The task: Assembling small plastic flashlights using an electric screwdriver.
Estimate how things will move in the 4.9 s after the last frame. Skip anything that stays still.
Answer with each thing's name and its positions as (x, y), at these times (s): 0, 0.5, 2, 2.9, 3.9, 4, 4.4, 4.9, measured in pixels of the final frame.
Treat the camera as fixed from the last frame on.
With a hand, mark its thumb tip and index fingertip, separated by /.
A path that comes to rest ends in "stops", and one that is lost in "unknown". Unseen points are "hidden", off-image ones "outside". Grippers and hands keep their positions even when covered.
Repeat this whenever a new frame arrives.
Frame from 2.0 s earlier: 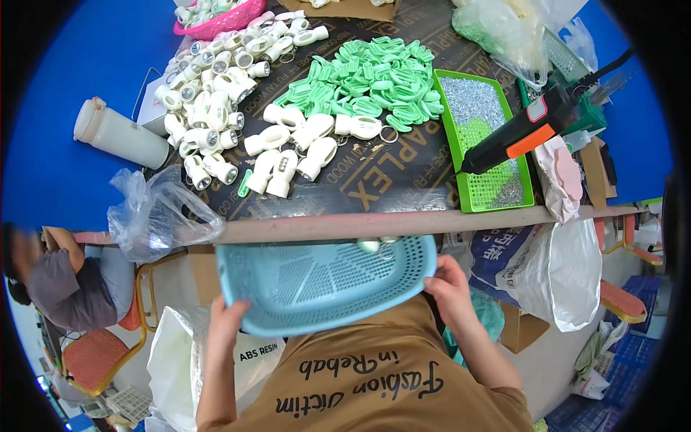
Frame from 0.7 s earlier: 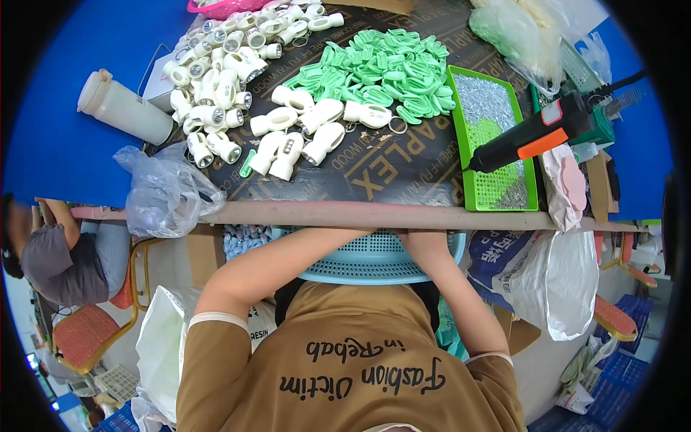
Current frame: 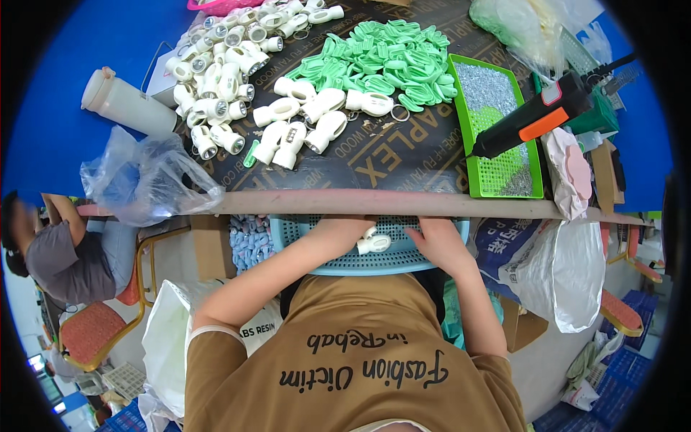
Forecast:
white flashlight with green cover: (374, 244) (399, 236) hidden hidden hidden hidden hidden hidden
white flashlight with green cover: hidden hidden (421, 239) (459, 244) hidden hidden hidden hidden
white flashlight with green cover: hidden hidden hidden (387, 243) (377, 209) (381, 187) (373, 150) (388, 150)
left hand: (373, 221)/(372, 216) (414, 268)/(418, 227) (364, 248)/(371, 223) (377, 274)/(394, 215) (378, 230)/(375, 188) (377, 191)/(380, 168) (357, 118)/(391, 132) (401, 167)/(396, 121)
right hand: (412, 226)/(412, 215) (397, 215)/(391, 213) (418, 272)/(448, 215) (458, 259)/(477, 230) (487, 221)/(485, 220) (538, 189)/(558, 174) (523, 135)/(547, 86) (599, 170)/(547, 74)

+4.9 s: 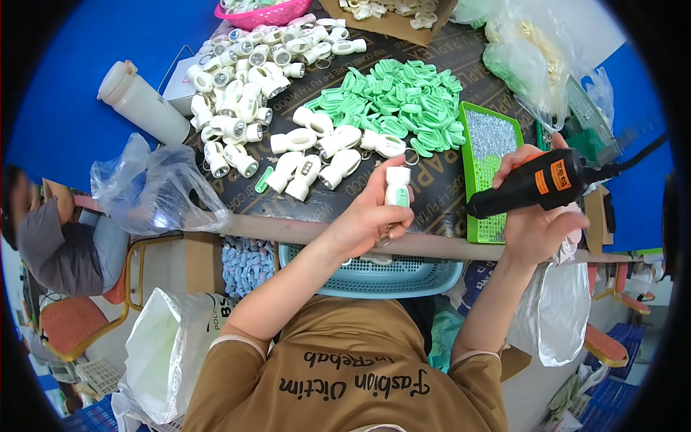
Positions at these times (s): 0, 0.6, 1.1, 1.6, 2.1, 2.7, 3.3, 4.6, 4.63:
black and orange electric screwdriver: (529, 186) (525, 202) (523, 210) (521, 207) (537, 225) (519, 231) (521, 225) stops
left hand: (408, 210)/(407, 164) (411, 217)/(406, 176) (412, 219)/(410, 171) (413, 220)/(409, 178) (415, 224)/(410, 179) (415, 221)/(407, 177) (416, 219)/(409, 178) (413, 211)/(400, 171) (414, 211)/(400, 171)
right hand: (589, 227)/(554, 135) (488, 204)/(513, 170) (554, 234)/(538, 155) (477, 204)/(502, 168) (527, 202)/(548, 174) (482, 208)/(508, 182) (469, 194)/(500, 189) (536, 314)/(520, 184) (537, 313)/(519, 183)

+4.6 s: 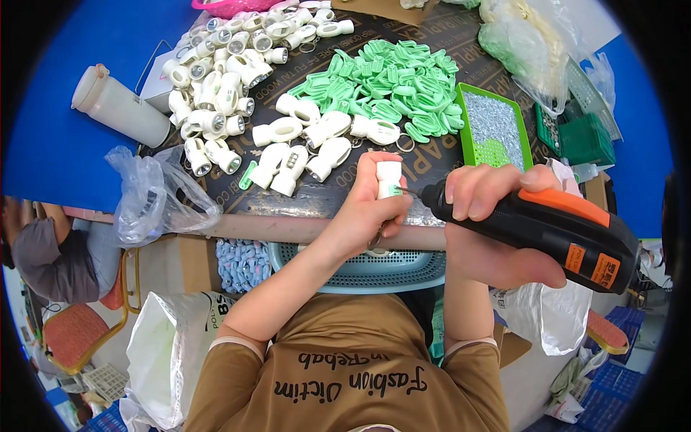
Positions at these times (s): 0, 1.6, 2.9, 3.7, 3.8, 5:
black and orange electric screwdriver: (536, 225) (585, 212) (573, 195) (560, 218) (556, 216) (540, 203)
white flashlight with green cover: (389, 187) (428, 189) (412, 193) stops
left hand: (410, 203)/(395, 159) (448, 200)/(442, 165) (430, 211)/(426, 169) stops
right hand: (546, 319)/(531, 177) (608, 245)/(584, 171) (597, 215)/(570, 163) (620, 303)/(575, 156) (616, 303)/(568, 156) (599, 283)/(536, 141)

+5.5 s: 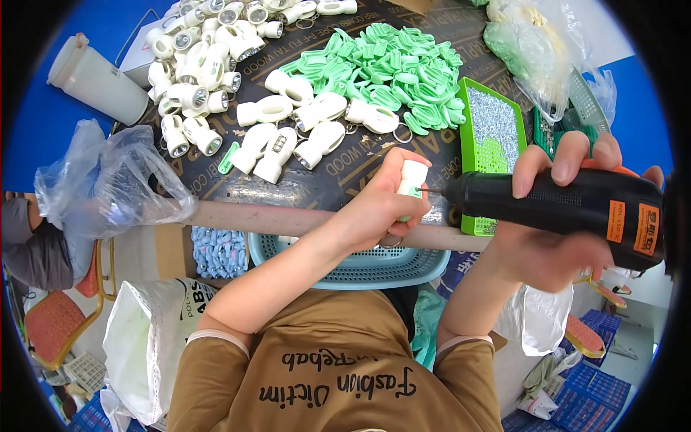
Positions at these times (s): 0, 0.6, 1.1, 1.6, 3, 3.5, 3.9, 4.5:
black and orange electric screwdriver: (559, 205) (558, 205) (561, 198) (558, 201) (575, 224) (556, 166) stops
white flashlight with green cover: (410, 188) (410, 188) (410, 189) (411, 190) (416, 211) (432, 252) (424, 266) (418, 247)
left hand: (430, 209)/(425, 166) (428, 206)/(423, 164) (427, 209)/(422, 166) (429, 208)/(423, 168) (437, 242)/(433, 167) (439, 297)/(447, 167) (427, 300)/(448, 187) (420, 272)/(442, 167)
right hand: (595, 315)/(647, 153) (620, 315)/(640, 150) (626, 317)/(639, 142) (563, 184)/(562, 128) (607, 217)/(595, 180) (509, 273)/(536, 248) (453, 267)/(426, 243) (436, 242)/(425, 226)

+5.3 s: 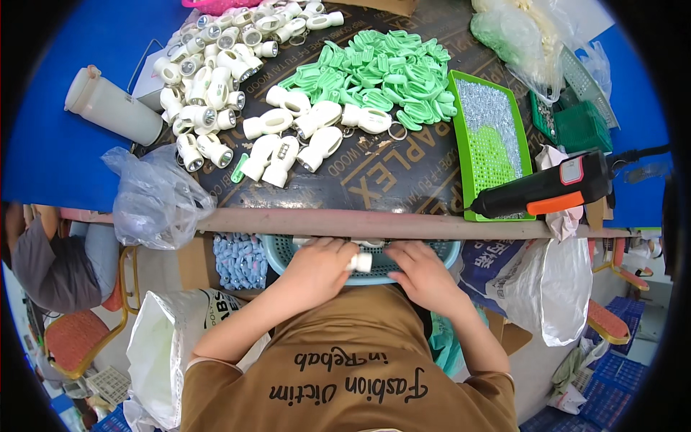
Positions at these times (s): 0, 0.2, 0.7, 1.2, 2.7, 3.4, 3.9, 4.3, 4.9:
black and orange electric screwdriver: (543, 189) (543, 189) (543, 189) (543, 189) (543, 189) (543, 189) (543, 189) (543, 189) (536, 147)
white flashlight body with key ring: (367, 119) (367, 119) (369, 144) (371, 172) (378, 201) (368, 208) (369, 208) (374, 208) (387, 210)
small green battery cover: hidden hidden hidden hidden (434, 214) (370, 205) (368, 208) (374, 207) (385, 213)
left hand: (348, 272)/(352, 253) (351, 277)/(357, 257) (381, 128)/(392, 115) (348, 160)/(358, 148) (372, 216)/(379, 186) (373, 219)/(380, 191) (372, 220)/(377, 196) (380, 224)/(380, 197) (391, 229)/(398, 195)
right hand: (395, 276)/(391, 249) (392, 257)/(388, 230) (443, 211)/(442, 202) (409, 138)/(402, 117) (440, 224)/(444, 205) (389, 219)/(377, 206) (390, 216)/(376, 205) (400, 213)/(397, 200) (521, 165)/(539, 128)

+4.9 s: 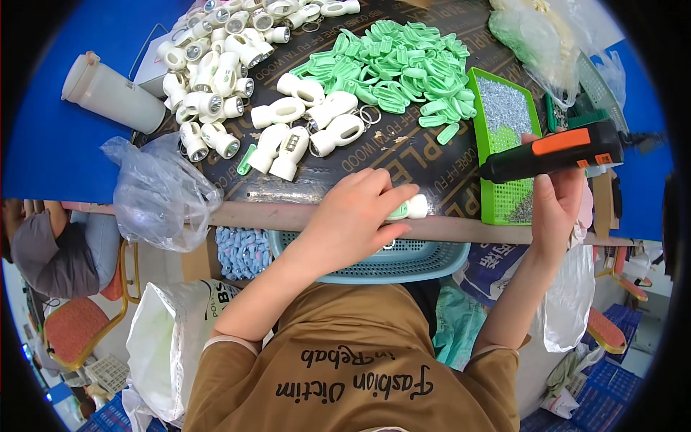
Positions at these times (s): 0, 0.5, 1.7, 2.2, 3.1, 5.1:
black and orange electric screwdriver: (553, 152) (586, 218) (581, 215) (583, 230) (527, 207) (565, 178)
white flashlight body with key ring: (399, 208) (398, 209) (397, 208) (398, 207) (404, 208) (408, 249)
small green battery cover: (397, 212) (397, 213) (393, 212) (396, 209) (402, 211) (398, 249)
left hand: (403, 228)/(413, 193) (412, 223)/(418, 193) (410, 220)/(414, 193) (411, 215)/(410, 196) (409, 220)/(413, 196) (426, 281)/(403, 228)
right hand: (540, 171)/(558, 133) (590, 238)/(604, 167) (603, 242)/(576, 179) (632, 319)/(609, 180) (593, 291)/(521, 146) (426, 258)/(425, 226)

